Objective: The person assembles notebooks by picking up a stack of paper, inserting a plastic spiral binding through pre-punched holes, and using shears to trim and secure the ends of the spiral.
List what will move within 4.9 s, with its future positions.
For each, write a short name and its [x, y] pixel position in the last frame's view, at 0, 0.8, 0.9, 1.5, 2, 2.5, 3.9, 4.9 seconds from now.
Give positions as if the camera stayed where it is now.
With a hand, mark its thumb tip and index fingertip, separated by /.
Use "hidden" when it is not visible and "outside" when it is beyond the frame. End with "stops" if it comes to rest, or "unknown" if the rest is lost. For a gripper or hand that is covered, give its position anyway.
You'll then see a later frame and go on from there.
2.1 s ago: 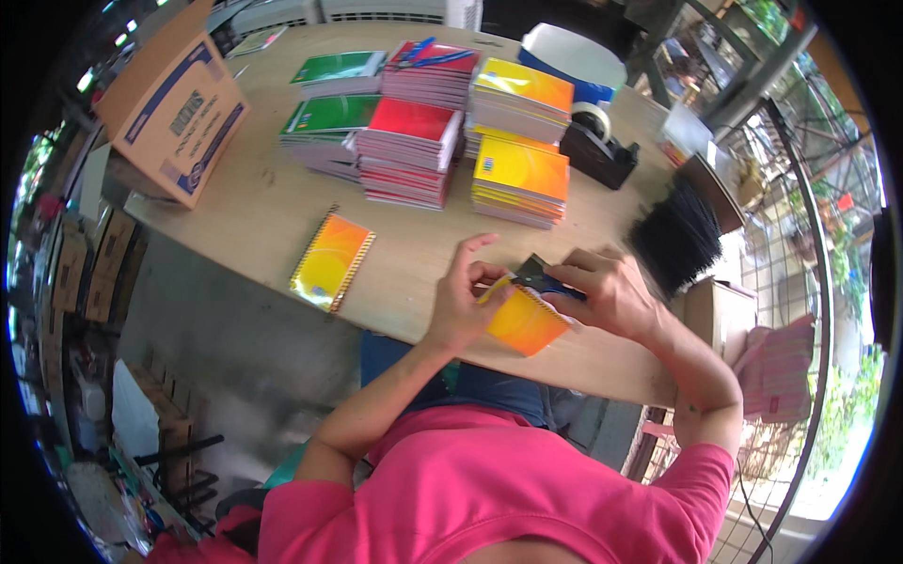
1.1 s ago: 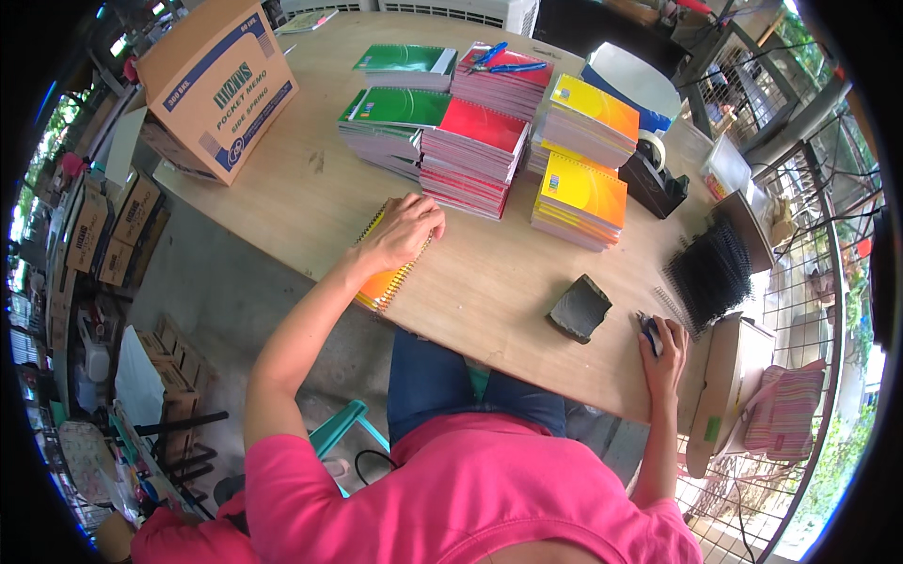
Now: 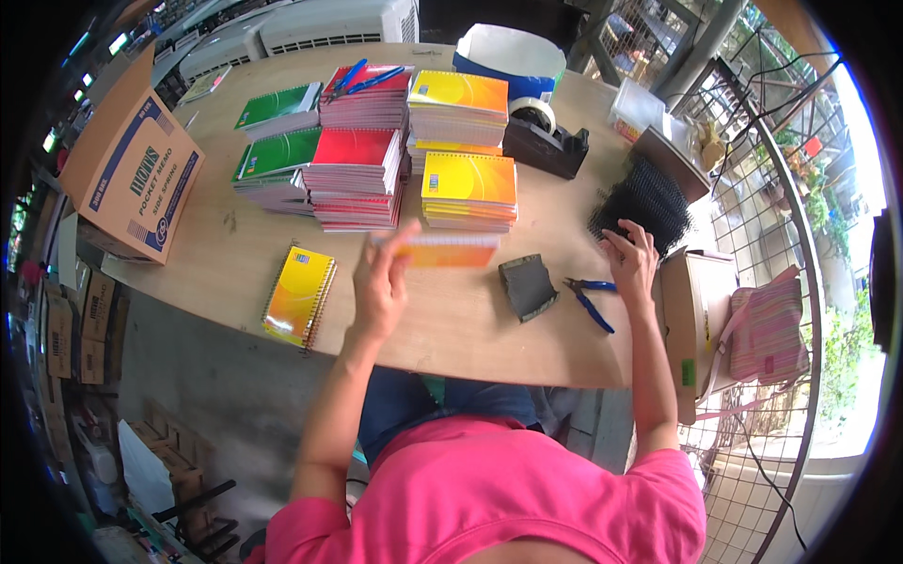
yellow-orange notebook: [444, 252] [461, 290] [462, 291] [465, 291] [461, 292] [461, 301] [498, 317] [489, 311]
blue-handled cutters: [588, 296] [588, 296] [588, 296] [588, 296] [588, 296] [588, 296] [588, 296] [588, 276]
dark rubber pad: [528, 286] [528, 286] [528, 286] [528, 286] [528, 286] [531, 286] [505, 275] [488, 279]
black spiral coil: hidden [538, 284] [538, 290] [537, 302] [525, 302] [538, 316] [509, 313] [500, 288]
left hand: [407, 247]/[408, 225] [458, 286]/[443, 277] [458, 286]/[443, 277] [460, 288]/[444, 278] [455, 291]/[444, 280] [477, 304]/[438, 283] [468, 291]/[456, 270] [465, 291]/[427, 232]
right hand: [605, 248]/[608, 237] [525, 286]/[517, 273] [525, 294]/[516, 282] [517, 304]/[511, 288] [501, 300]/[506, 292] [559, 300]/[527, 280] [523, 281]/[510, 275] [575, 288]/[589, 257]

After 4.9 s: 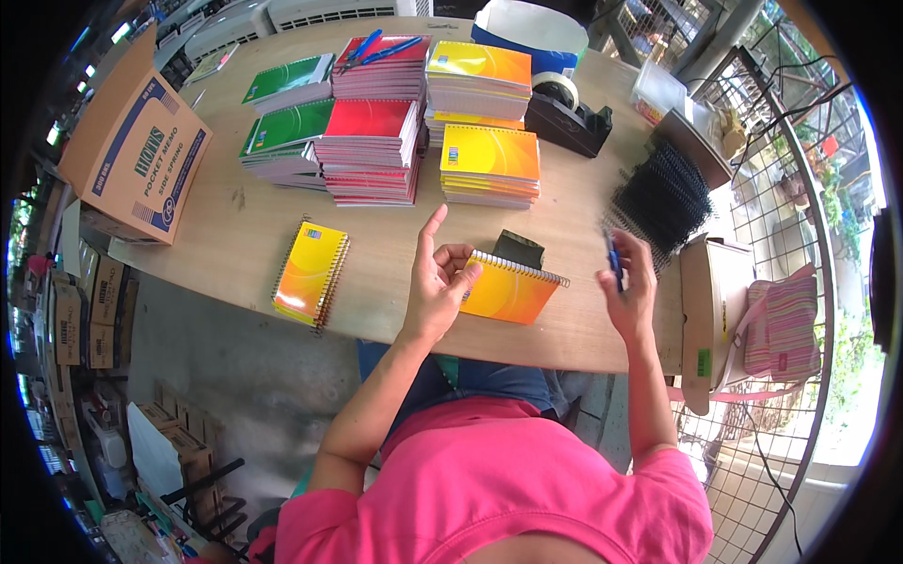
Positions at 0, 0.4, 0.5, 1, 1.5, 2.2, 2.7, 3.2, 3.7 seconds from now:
yellow-orange notebook: [508, 292] [505, 302] [508, 305] [506, 318] [505, 317] [312, 269] stops
yellow-orange notebook: [490, 151] [490, 151] [490, 151] [490, 151] [490, 151] [490, 151] [490, 148] [491, 246] [505, 282]
blue-handled cutters: [614, 259] [529, 262] [535, 258] [549, 247] [523, 285] [603, 280] [630, 273] stops
black spiral coil: [519, 268] [503, 267] [505, 271] [526, 300] [510, 286] [335, 276] stops
left hand: [483, 270]/[444, 207] [497, 276]/[451, 209] [498, 278]/[453, 210] [494, 277]/[450, 211] [460, 280]/[452, 240] [297, 266]/[280, 244] [461, 144]/[442, 142] [438, 249]/[454, 210] [487, 272]/[483, 259]
right hand: [596, 271]/[612, 239] [508, 280]/[518, 239] [508, 284]/[518, 242] [554, 258]/[528, 233] [546, 290]/[535, 244] [602, 293]/[619, 256] [527, 300]/[539, 237] [616, 242]/[623, 229] [620, 248]/[618, 235]

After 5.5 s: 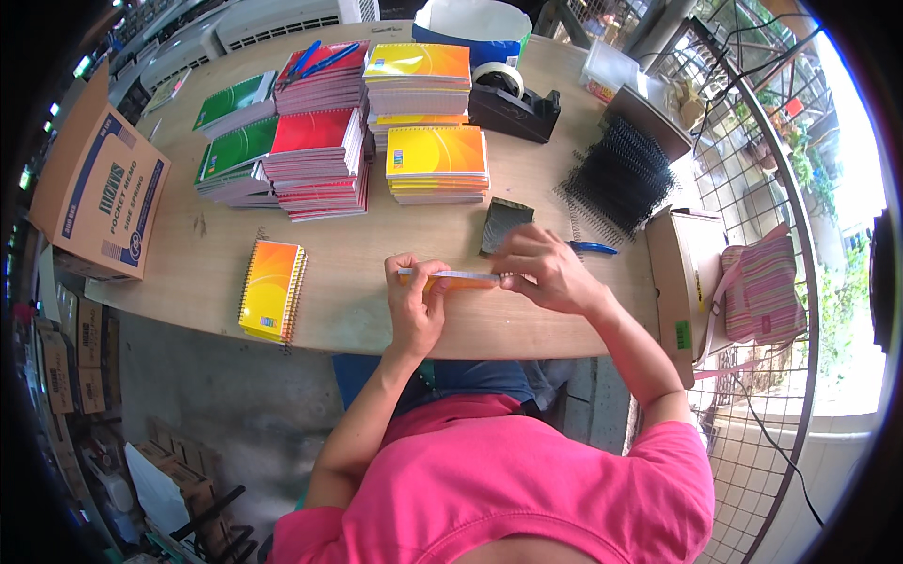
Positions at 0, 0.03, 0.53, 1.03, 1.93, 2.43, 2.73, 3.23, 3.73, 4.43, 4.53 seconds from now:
yellow-orange notebook: [454, 281] [458, 279] [459, 283] [475, 285] [484, 291] [472, 291] [471, 288] [480, 305] [357, 257] [276, 308] [274, 313]
blue-handled cutters: [590, 248] [590, 248] [590, 248] [590, 248] [590, 248] [576, 257] [599, 271] [484, 235] [498, 240] [585, 279] [586, 278]
dark rubber pad: [505, 226] [505, 226] [536, 253] [508, 259] [481, 261] stops
black spiral coil: [525, 281] [532, 275] [545, 306] [522, 293] [496, 286] [485, 272] [481, 267] [495, 283] [334, 235] [299, 293] [297, 295]
left hand: [457, 279]/[442, 268] [460, 280]/[442, 267] [477, 282]/[439, 259] [489, 285]/[450, 259] [446, 274]/[434, 248] [442, 272]/[440, 247] [437, 269]/[432, 243] [455, 277]/[427, 222] [319, 278]/[301, 252] [302, 251]/[312, 246] [299, 249]/[310, 236]
right hand: [506, 274]/[501, 255] [507, 266]/[502, 243] [527, 261]/[511, 258] [527, 261]/[501, 263] [485, 254]/[476, 251] [581, 276]/[595, 239] [597, 290]/[603, 270] [507, 253]/[477, 231] [540, 245]/[537, 207] [598, 279]/[603, 252] [597, 281]/[604, 253]

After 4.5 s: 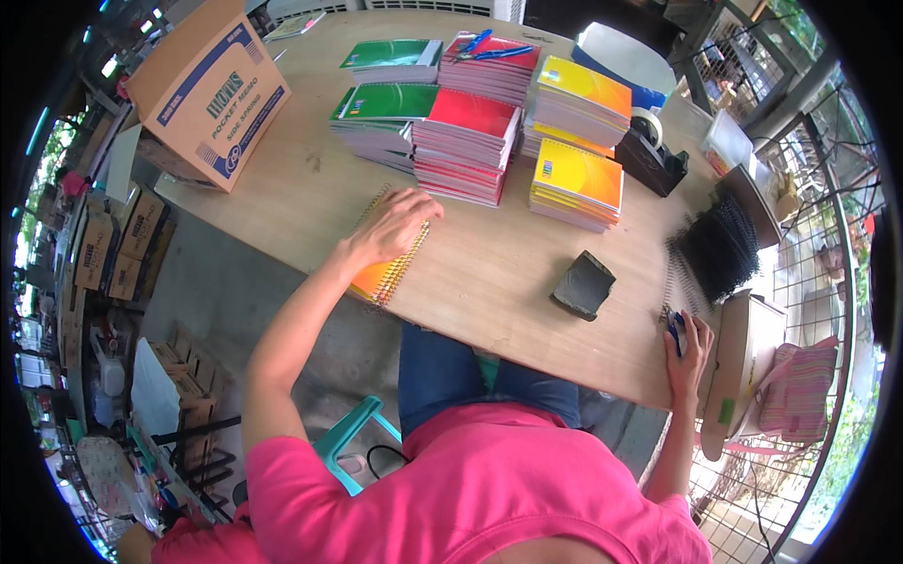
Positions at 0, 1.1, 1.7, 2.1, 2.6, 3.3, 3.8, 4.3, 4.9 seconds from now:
yellow-orange notebook: [381, 272] [380, 247] stops
yellow-orange notebook: [578, 173] [547, 266] [556, 287] [561, 289] [559, 292] [561, 293] [569, 295] [581, 303] [570, 304]
blue-handled cutters: [676, 331] [714, 319] stops
dark rubber pad: [583, 285] [583, 285] [583, 285] [583, 285] [583, 285] [583, 285] [647, 289] [636, 289] [630, 282]
black spiral coil: hidden [677, 263] [654, 278] [629, 293] [624, 317] [620, 313] [632, 321] [629, 330] [609, 330]
left hand: [418, 219]/[434, 211] [512, 257]/[520, 225] [548, 279]/[544, 264] [558, 286]/[549, 269] [561, 289]/[547, 272] [567, 294]/[551, 277] [583, 302]/[556, 271] [591, 306]/[569, 272] [563, 290]/[552, 260]
right hand: [671, 338]/[685, 314] [671, 262]/[680, 264] [627, 290]/[635, 262] [625, 298]/[622, 281] [614, 314]/[608, 298] [603, 312]/[606, 300] [647, 307]/[630, 286] [646, 303]/[617, 292] [633, 296]/[612, 284]

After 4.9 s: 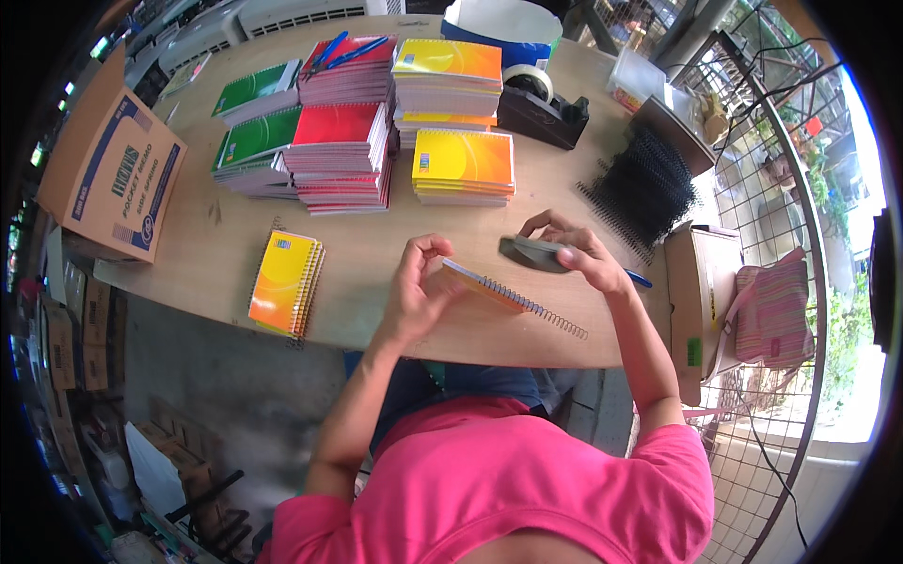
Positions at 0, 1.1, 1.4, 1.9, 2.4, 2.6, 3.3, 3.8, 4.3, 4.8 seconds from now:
yellow-orange notebook: [484, 289] [494, 297] [495, 301] [484, 312] [283, 247] [278, 279] stops
yellow-orange notebook: [463, 155] [463, 155] [463, 155] [463, 155] [463, 155] [463, 155] [463, 155] [460, 151] [457, 268] [471, 278]
blue-handled cutters: [636, 278] [610, 280] [547, 268] [487, 278] [584, 260] [593, 280] [609, 295] stops
dark rubber pad: [535, 254] [493, 269] [493, 269] [493, 269] [493, 269] [493, 269] [540, 259] [553, 256] stops
black spiral coil: [533, 306] [507, 282] [509, 280] [502, 289] [250, 245] [249, 275] [258, 271] stops
black spiral coil: hidden hidden hidden hidden hidden hidden hidden [591, 191] [603, 215] [548, 273]
left hand: [472, 277]/[452, 250] [457, 275]/[438, 228] [465, 280]/[436, 220] [460, 283]/[426, 224] [268, 290]/[249, 261] [250, 307]/[236, 281] [398, 193]/[382, 169] [423, 146]/[408, 140] [417, 274]/[429, 247] [454, 274]/[451, 263]
right hand: [545, 266]/[523, 258] [605, 290]/[623, 264] [551, 275]/[554, 237] [515, 276]/[499, 251] [584, 261]/[588, 237] [596, 279]/[605, 261] [547, 268]/[558, 237] [590, 207]/[599, 197] [606, 218]/[605, 197] [540, 273]/[529, 255]

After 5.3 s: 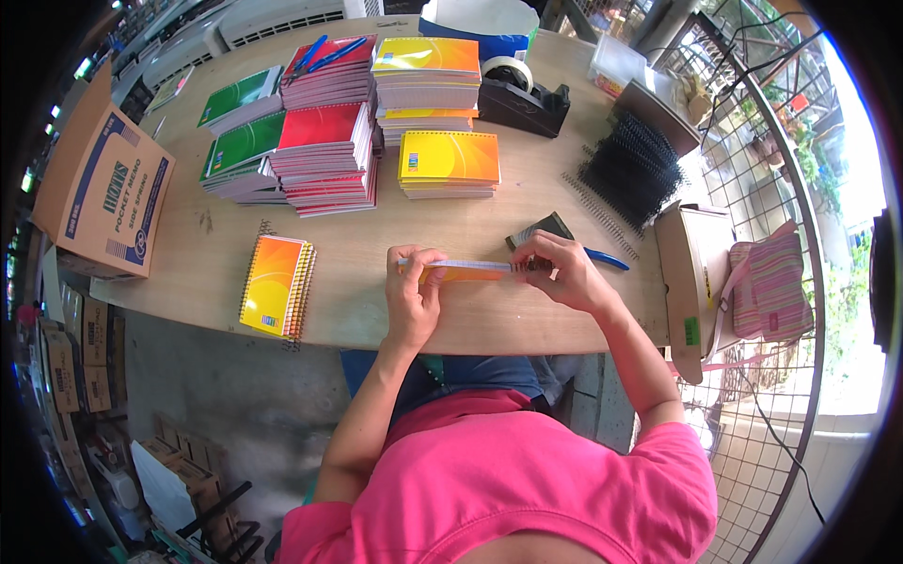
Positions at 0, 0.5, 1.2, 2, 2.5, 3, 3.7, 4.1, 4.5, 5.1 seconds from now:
yellow-orange notebook: [460, 271] [462, 272] [465, 276] [487, 282] [479, 277] [489, 260] [490, 264] [496, 278] [500, 302] [484, 297]
blue-handled cutters: [605, 259] [605, 259] [605, 259] [605, 259] [605, 259] [605, 259] [605, 259] [557, 242] [462, 261] [472, 249]
dark rubber pad: [539, 237] [539, 237] [552, 246] [524, 262] [498, 245] [493, 236] [467, 228] stops
black spiral coil: [535, 268] [532, 271] [541, 273] [530, 292] [508, 287] [517, 259] [501, 249] [506, 258] [481, 266] [499, 278]
left hand: [444, 266]/[441, 256] [443, 269]/[441, 260] [483, 277]/[443, 257] [498, 279]/[460, 254] [446, 265]/[439, 243] [461, 256]/[445, 222] [463, 248]/[446, 209] [471, 265]/[452, 226] [474, 274]/[446, 220] [472, 276]/[437, 213]
right hand: [522, 274]/[516, 257] [514, 278]/[516, 264] [546, 250]/[523, 241] [524, 249]/[514, 256] [506, 245]/[498, 248] [493, 224]/[489, 231] [573, 257]/[580, 225] [551, 267]/[562, 215] [481, 275]/[471, 229] [492, 266]/[483, 220]

